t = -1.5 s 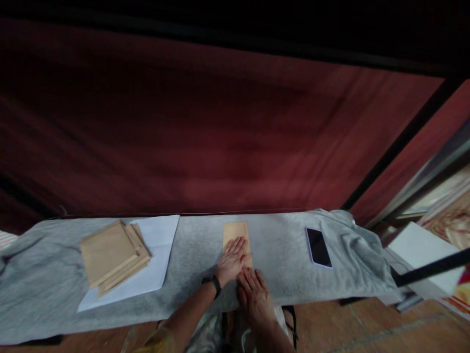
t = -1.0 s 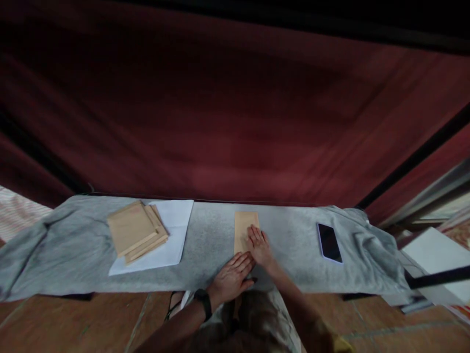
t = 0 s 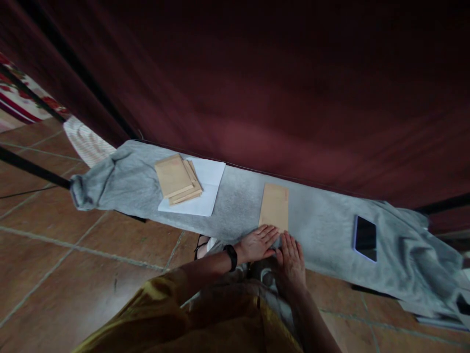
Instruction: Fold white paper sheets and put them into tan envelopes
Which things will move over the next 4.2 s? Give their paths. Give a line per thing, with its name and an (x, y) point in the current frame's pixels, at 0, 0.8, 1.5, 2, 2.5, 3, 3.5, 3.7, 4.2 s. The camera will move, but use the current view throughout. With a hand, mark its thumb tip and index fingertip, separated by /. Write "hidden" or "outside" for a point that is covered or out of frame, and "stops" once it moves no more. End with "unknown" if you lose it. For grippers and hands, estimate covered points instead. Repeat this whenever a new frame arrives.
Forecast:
left hand: (275, 254)/(279, 236) (289, 225)/(288, 212) (279, 215)/(278, 201) (265, 225)/(270, 213) (266, 225)/(271, 211) (267, 225)/(269, 210) (271, 222)/(273, 210) (280, 217)/(281, 205) (283, 212)/(284, 199)
right hand: (278, 254)/(281, 237) (280, 248)/(280, 234) (279, 246)/(280, 233) (271, 215)/(274, 205) (276, 212)/(282, 203) (278, 224)/(285, 215) (275, 243)/(276, 229) stops

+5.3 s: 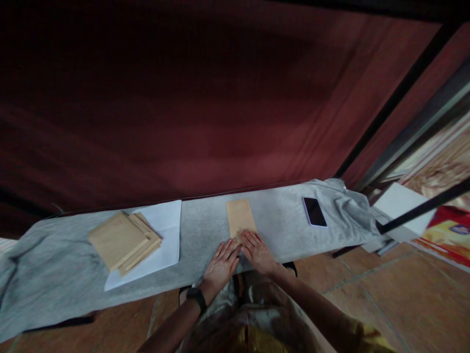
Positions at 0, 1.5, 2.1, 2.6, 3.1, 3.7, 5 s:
tan envelope: (242, 221) (241, 223) (241, 222) (246, 207) (240, 225) (238, 219) (238, 221)
left hand: (237, 259)/(241, 249) (238, 260)/(241, 248) (232, 251)/(238, 249) (231, 234)/(226, 228) (243, 244)/(240, 239) (249, 236)/(249, 224) (240, 260)/(243, 244)
right hand: (244, 249)/(241, 237) (258, 250)/(255, 236) (253, 249)/(249, 236) (259, 227)/(254, 225) (250, 244)/(245, 251) (247, 258)/(244, 245) (247, 249)/(243, 238)

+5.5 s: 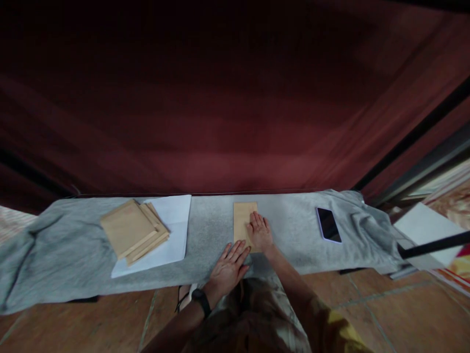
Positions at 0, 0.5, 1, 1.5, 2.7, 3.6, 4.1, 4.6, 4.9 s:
tan envelope: (245, 226) (247, 225) (247, 227) (247, 226) (255, 232) (252, 230) (253, 226) (253, 231) (254, 231)
left hand: (247, 268)/(251, 251) (247, 268)/(250, 250) (249, 269)/(248, 249) (241, 260)/(243, 247) (250, 249)/(243, 233) (262, 229)/(262, 215) (253, 250)/(255, 235) (246, 270)/(255, 258) (248, 269)/(254, 257)
right hand: (249, 225)/(250, 215) (251, 264)/(249, 248) (255, 271)/(257, 252) (255, 268)/(258, 251) (259, 251)/(253, 263) (258, 262)/(258, 245) (258, 262)/(259, 246) (268, 254)/(267, 242) (269, 248)/(267, 244)

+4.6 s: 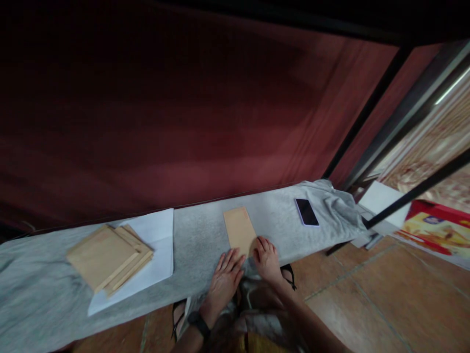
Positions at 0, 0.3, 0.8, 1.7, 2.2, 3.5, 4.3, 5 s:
left hand: (239, 271)/(246, 258) (240, 270)/(245, 257) (237, 263)/(240, 251) (237, 254)/(232, 244) (236, 254)/(230, 241) (235, 256)/(233, 245) (250, 234)/(245, 222) (250, 261)/(247, 245)
right hand: (258, 250)/(255, 240) (258, 245)/(256, 241) (250, 247)/(252, 247) (251, 246)/(252, 248) (256, 249)/(253, 240) (255, 268)/(251, 250) (255, 267)/(254, 249) (261, 252)/(258, 244)

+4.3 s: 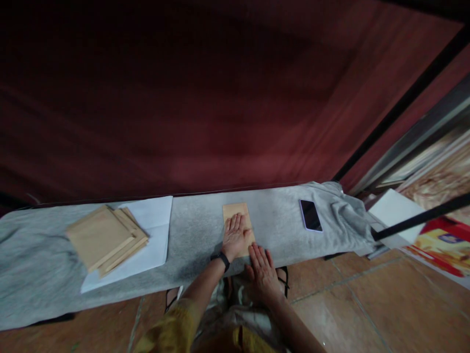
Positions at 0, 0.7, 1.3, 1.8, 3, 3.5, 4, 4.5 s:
tan envelope: (239, 227) (239, 227) (231, 212) (240, 232) (243, 235) (283, 213) (288, 219) (291, 221)
left hand: (248, 231)/(244, 218) (245, 258)/(244, 242) (230, 231)/(235, 229) unknown
right hand: (249, 266)/(249, 248) (257, 251)/(255, 243) (252, 243)/(249, 232) (247, 266)/(240, 251) (249, 264)/(246, 246) (285, 232)/(286, 240) (289, 234)/(293, 239) (289, 247)/(289, 246)

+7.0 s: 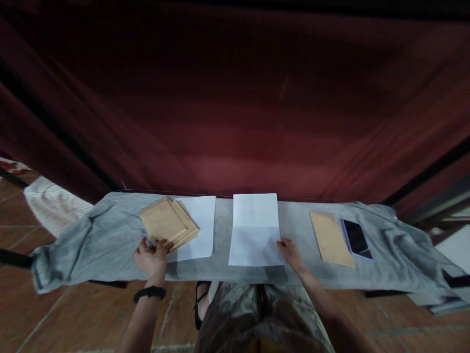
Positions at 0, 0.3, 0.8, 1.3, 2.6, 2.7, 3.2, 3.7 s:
white paper sheet: (256, 229) (264, 233) (263, 231) (263, 231) (260, 234) (261, 234) (265, 230) (264, 234)
left hand: (163, 240)/(153, 236) (247, 254)/(246, 239) (261, 264)/(265, 247) (244, 254)/(240, 239) (240, 230)/(236, 220) (240, 238)/(238, 227) (252, 247)/(252, 234) (251, 248)/(245, 235)
right hand: (277, 242)/(278, 250) (284, 244)/(284, 250) (261, 246)/(259, 236) (278, 248)/(281, 235) (278, 219)/(281, 210) (272, 230)/(275, 219) (263, 247)/(263, 236) (279, 248)/(281, 235)

